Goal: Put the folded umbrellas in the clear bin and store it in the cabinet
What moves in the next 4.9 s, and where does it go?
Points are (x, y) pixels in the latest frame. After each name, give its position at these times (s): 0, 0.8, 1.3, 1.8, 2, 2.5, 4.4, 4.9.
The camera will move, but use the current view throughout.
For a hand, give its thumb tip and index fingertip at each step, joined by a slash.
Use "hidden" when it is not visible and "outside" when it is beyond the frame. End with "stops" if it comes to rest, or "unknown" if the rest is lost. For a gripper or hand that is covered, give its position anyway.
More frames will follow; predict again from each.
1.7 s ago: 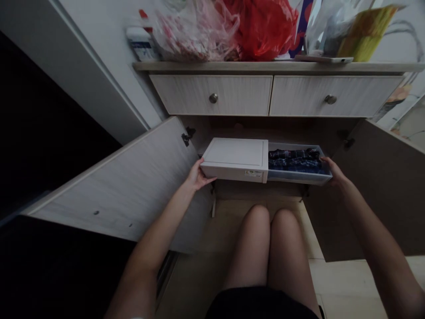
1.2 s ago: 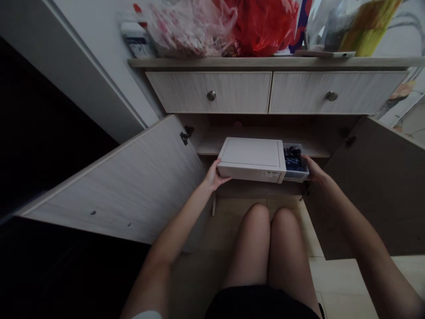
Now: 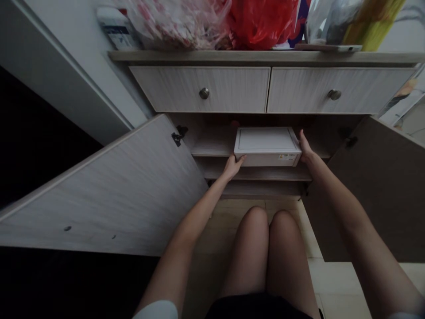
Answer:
white plastic drawer case: (267, 145) (265, 143) (265, 140) (265, 136) (264, 133) stops
light wood cabinet door: (118, 195) (118, 195) (118, 195) (118, 195) (118, 195) (118, 195) (118, 195) (139, 192)
left hand: (245, 156)/(242, 152) (249, 163)/(245, 149) (251, 160)/(246, 146) (252, 152)/(247, 138) (251, 148)/(247, 135) (250, 142)/(247, 129) unknown
right hand: (301, 125)/(283, 132) (284, 160)/(284, 145) (278, 161)/(280, 146) (276, 152)/(279, 138) (275, 148)/(278, 135) (274, 142)/(276, 130) unknown

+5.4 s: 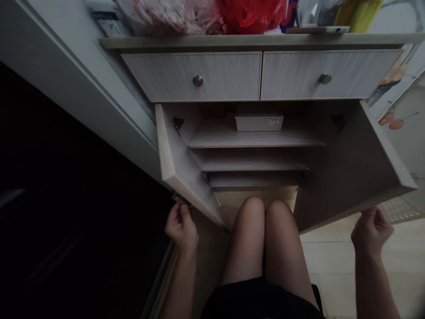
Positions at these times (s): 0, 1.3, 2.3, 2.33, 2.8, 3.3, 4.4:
light wood cabinet door: (183, 173) (219, 151) (218, 148) (218, 148) (218, 149) (218, 149) (218, 153)
light wood cabinet door: (352, 168) (303, 147) (302, 143) (302, 144) (301, 145) (301, 145) (301, 149)
left hand: (183, 204)/(181, 202) (252, 148)/(250, 148) (253, 139)/(251, 139) (253, 139)/(252, 139) (248, 141)/(243, 134) (236, 151)/(236, 138) (251, 143)/(253, 143)
right hand: (366, 205)/(354, 212) (268, 141)/(268, 143) (264, 133)/(264, 135) (264, 133)/(264, 135) (267, 135)/(273, 126) (283, 151)/(286, 130) (266, 139)/(266, 141)

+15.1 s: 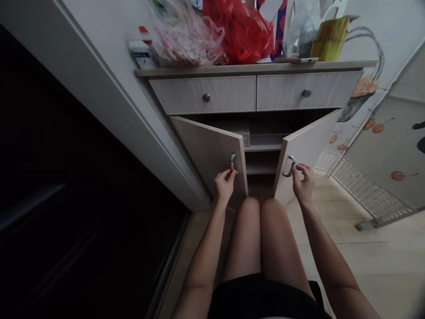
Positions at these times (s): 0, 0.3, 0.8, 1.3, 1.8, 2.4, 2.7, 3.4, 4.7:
light wood cabinet door: (216, 162) (221, 158) (221, 154) (221, 153) (220, 152) (220, 152) (220, 152) (220, 156) (162, 180)
light wood cabinet door: (305, 156) (295, 154) (291, 150) (291, 149) (290, 148) (290, 148) (290, 148) (291, 150) (336, 170)
left hand: (235, 170)/(233, 170) (247, 157)/(246, 158) (252, 147)/(250, 148) (252, 144)/(251, 145) (248, 144)/(247, 145) (232, 141)/(235, 159) (233, 142)/(237, 159) (249, 142)/(251, 147) (144, 195)/(142, 196)
right hand: (295, 168)/(293, 168) (273, 151)/(273, 152) (264, 139)/(265, 141) (262, 137)/(263, 138) (263, 133)/(266, 137) (277, 136)/(276, 154) (275, 138)/(274, 154) (267, 140)/(263, 145) (365, 188)/(358, 198)

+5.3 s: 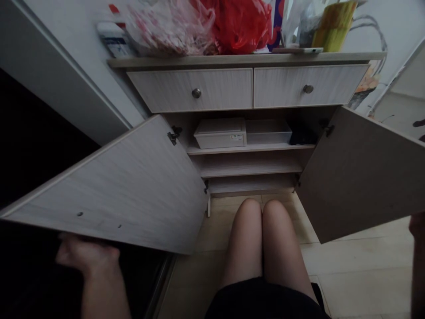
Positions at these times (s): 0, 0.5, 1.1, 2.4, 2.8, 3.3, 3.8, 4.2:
clear plastic bin: (268, 133) (268, 133) (268, 133) (267, 179) (263, 189) stops
light wood cabinet door: (137, 187) (126, 187) stops

